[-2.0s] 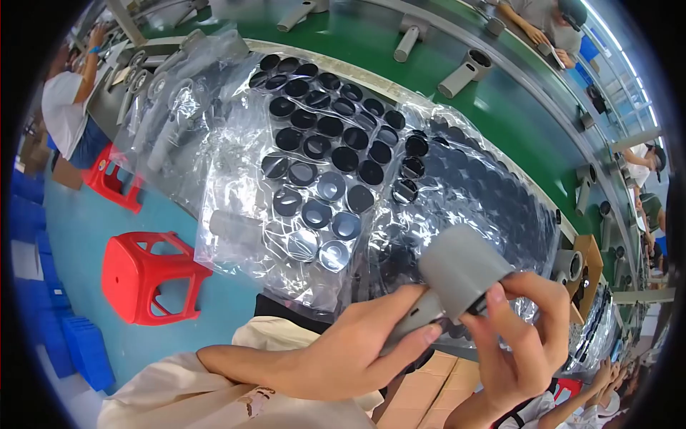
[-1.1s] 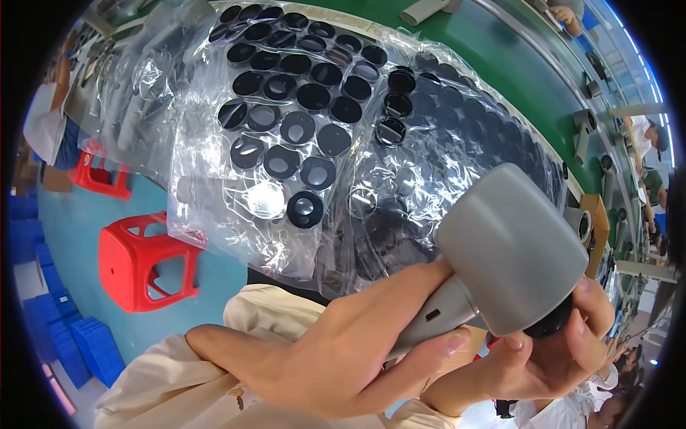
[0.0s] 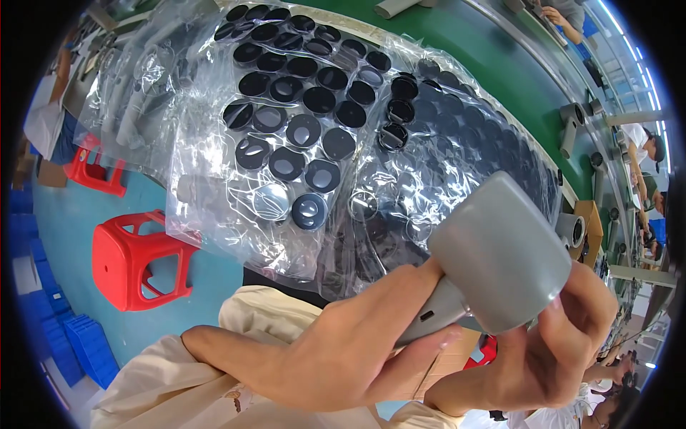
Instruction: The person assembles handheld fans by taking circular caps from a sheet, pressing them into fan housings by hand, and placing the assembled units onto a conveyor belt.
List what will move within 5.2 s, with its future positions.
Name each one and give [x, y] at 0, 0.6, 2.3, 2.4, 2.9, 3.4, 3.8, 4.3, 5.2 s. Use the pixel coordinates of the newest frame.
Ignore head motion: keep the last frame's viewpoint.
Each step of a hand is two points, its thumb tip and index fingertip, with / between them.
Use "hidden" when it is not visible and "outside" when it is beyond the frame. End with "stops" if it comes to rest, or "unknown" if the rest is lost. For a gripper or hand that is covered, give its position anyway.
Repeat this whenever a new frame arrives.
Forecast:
gray handheld fan housing: [480, 273] [503, 239] [496, 319] [498, 322] [490, 333] [461, 319] [454, 298] [486, 322] [441, 297]
round black cap: [542, 292] [534, 265] [501, 325] [497, 337] [486, 370] [454, 348] [449, 315] [481, 345] [489, 354]
gray handheld fan housing: outside outside [491, 181] stops
left hand: [439, 330]/[443, 259] [471, 306]/[465, 253] [507, 249]/[531, 197] [512, 362]/[548, 284] [482, 393]/[518, 313] [457, 369]/[487, 273] [448, 318]/[471, 228] [464, 349]/[512, 272] [497, 404]/[496, 275]
right hand: [506, 312]/[549, 292] [541, 285]/[540, 210] [527, 343]/[518, 275] [519, 350]/[522, 282] [511, 367]/[523, 300] [473, 366]/[515, 275] [422, 323]/[508, 252] [478, 372]/[524, 275] [494, 371]/[532, 295]

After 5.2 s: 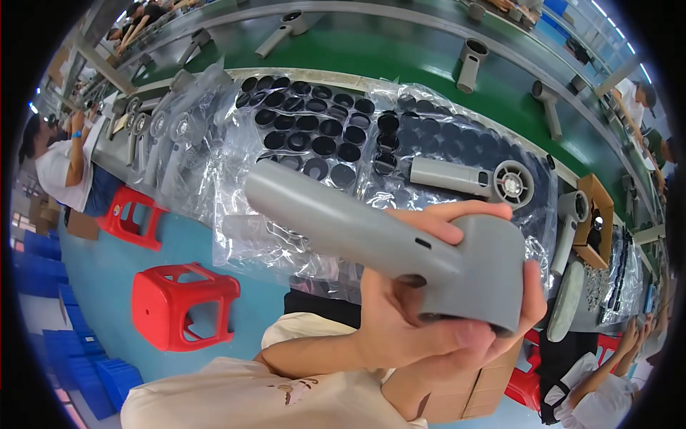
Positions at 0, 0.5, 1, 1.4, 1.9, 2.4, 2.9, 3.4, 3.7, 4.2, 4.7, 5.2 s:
gray handheld fan housing: [423, 257] [511, 273] [461, 269] [434, 261] [449, 274] [451, 282] [447, 293] [462, 300] [425, 308] [557, 65] [535, 92] [525, 81]
round black cap: [529, 297] [538, 299] [474, 314] [429, 286] [441, 295] [442, 305] [422, 280] [456, 293] [393, 320] [559, 47] [539, 78] [544, 72]
gray handheld fan housing: [549, 106] [549, 106] [549, 106] [549, 106] [549, 106] [549, 106] [549, 106] [549, 106] [549, 106] [549, 106] [549, 106] [474, 60]
left hand: [492, 342]/[454, 228] [460, 336]/[483, 282] [454, 329]/[481, 238] [436, 307]/[456, 231] [440, 318]/[473, 244] [432, 322]/[462, 255] [433, 252]/[446, 205] [445, 296]/[440, 223] [406, 295]/[403, 197] [408, 63]/[396, 53] [393, 101]/[387, 95] [484, 78]/[462, 75]
right hand: [487, 317]/[517, 255] [516, 323]/[559, 262] [487, 323]/[511, 235] [446, 300]/[494, 227] [429, 301]/[507, 225] [422, 336]/[488, 249] [455, 349]/[494, 287] [463, 329]/[489, 289] [427, 323]/[459, 269] [548, 83]/[565, 89] [529, 101]/[545, 112] [546, 164]/[550, 165]

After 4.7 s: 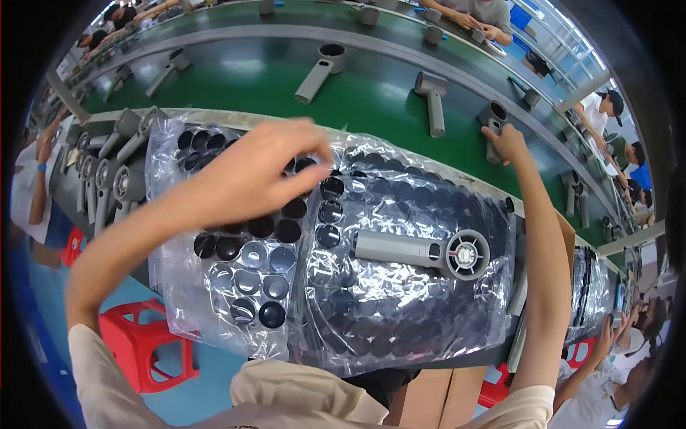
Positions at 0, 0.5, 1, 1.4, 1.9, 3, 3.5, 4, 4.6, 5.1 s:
gray handheld fan housing: [433, 100] [427, 93] [456, 108] [345, 349] [278, 351] [391, 377] [409, 340] [416, 340] [406, 331] [394, 333]
round black cap: [509, 204] [515, 207] [521, 211] [528, 216] [523, 367] hidden hidden [474, 389] [476, 392] [478, 374]
left hand: [329, 167]/[323, 157] [437, 111]/[413, 108] [431, 131]/[429, 140] outside/[366, 317] [327, 380]/[311, 338] [357, 381]/[349, 356] [396, 389]/[396, 342] [385, 394]/[384, 345] [379, 385]/[372, 340] [370, 372]/[362, 332]
right hand: [484, 130]/[501, 140] [501, 200]/[505, 200] [528, 185]/[523, 184] [526, 229]/[529, 197] [525, 396]/[536, 349] [550, 305]/[552, 305] [518, 369]/[520, 366] [426, 380]/[432, 374] [415, 371]/[417, 365] [428, 358]/[437, 353]

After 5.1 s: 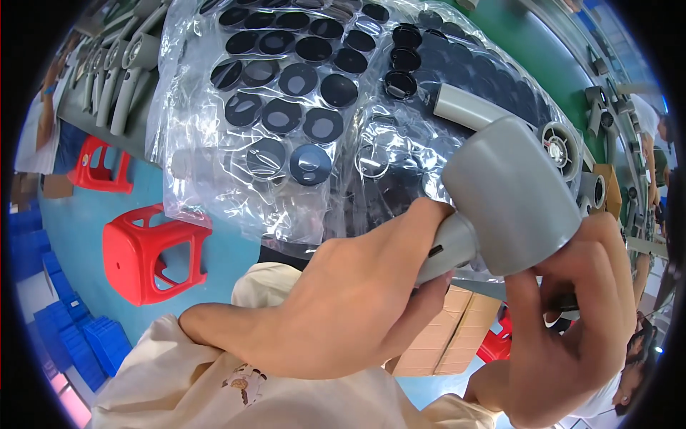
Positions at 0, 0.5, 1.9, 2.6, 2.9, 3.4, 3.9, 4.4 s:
gray handheld fan housing: [488, 220] [466, 187] [518, 243] [517, 244] [514, 247] [484, 227] [516, 249] [540, 275]
round black cap: [565, 305] [530, 279] [578, 296] [562, 277] [554, 269] [539, 254] [551, 272] [533, 316]
left hand: [435, 278]/[440, 213] [470, 280]/[472, 208] [486, 312]/[479, 245] [468, 304]/[472, 229] [474, 313]/[469, 239] [470, 291]/[455, 239] [479, 309]/[471, 241] [533, 354]/[572, 220]
right hand: [530, 264]/[556, 252] [559, 289]/[568, 266] [519, 310]/[605, 271] [537, 304]/[589, 255] [539, 292]/[580, 245] [483, 261]/[560, 218] [584, 290]/[555, 192] [566, 341]/[566, 218]

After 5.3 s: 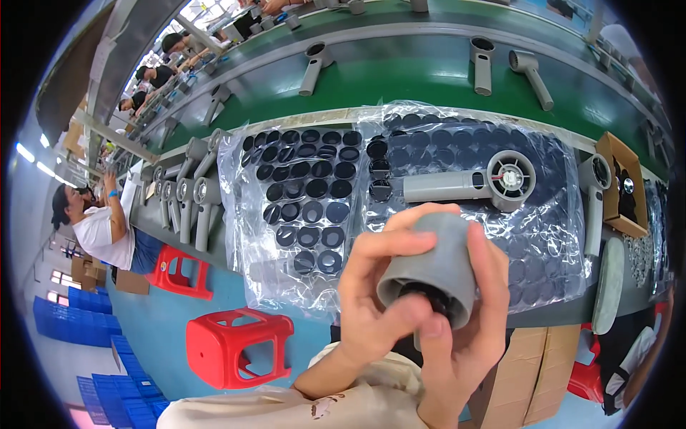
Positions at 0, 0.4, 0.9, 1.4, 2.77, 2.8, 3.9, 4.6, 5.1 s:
gray handheld fan housing: [429, 277] [441, 284] [454, 286] [470, 271] [476, 292] [487, 294] [457, 284] [442, 292] [450, 294]
round black cap: [424, 298] [437, 312] [460, 328] [505, 302] [490, 336] [498, 342] [446, 315] [428, 307] [447, 316]
left hand: [414, 300]/[414, 230] [438, 335]/[437, 239] [439, 351]/[453, 269] [385, 416]/[437, 346] [443, 340]/[453, 266] [451, 347]/[458, 264] [403, 324]/[429, 226] [417, 327]/[434, 256] [407, 316]/[437, 219]
right hand: [413, 308]/[455, 240] [425, 324]/[472, 248] [465, 338]/[487, 255] [501, 312]/[549, 239] [478, 344]/[564, 253] [493, 350]/[567, 257] [444, 341]/[506, 233] [420, 331]/[482, 236] [487, 288]/[444, 252]

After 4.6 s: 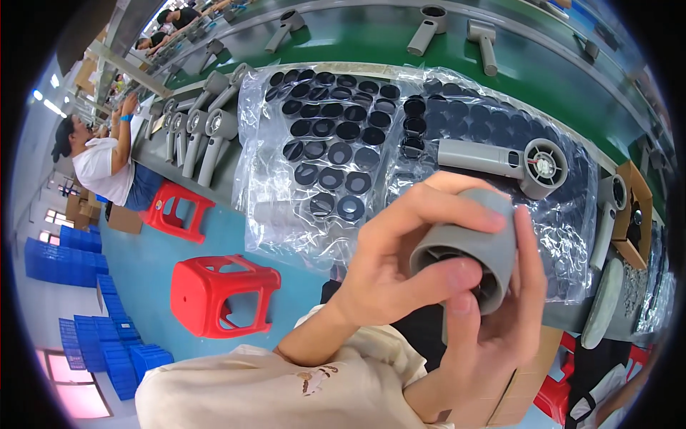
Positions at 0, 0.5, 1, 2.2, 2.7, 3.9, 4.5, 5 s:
gray handheld fan housing: [466, 261] [471, 265] [492, 260] [422, 198] [487, 36] [461, 37] [461, 37] hidden
round black cap: [459, 270] [477, 282] [496, 295] [427, 165] [493, 15] [462, 18] [462, 18] hidden
gray handheld fan housing: [485, 45] [485, 45] [485, 45] [485, 45] [485, 45] [440, 10] [421, 155] [501, 248]
left hand: [463, 283]/[485, 212] [461, 266]/[488, 178] [455, 294]/[495, 224] [470, 183]/[448, 98] [502, 10]/[491, 4] [395, 23]/[375, 3] [356, 189]/[350, 112] [426, 283]/[415, 182]
right hand: [460, 290]/[522, 208] [522, 259]/[476, 219] [490, 273]/[531, 203] [412, 275]/[497, 194] [526, 370]/[541, 353] [624, 298]/[626, 298] [636, 303]/[637, 301] [631, 281]/[638, 270]

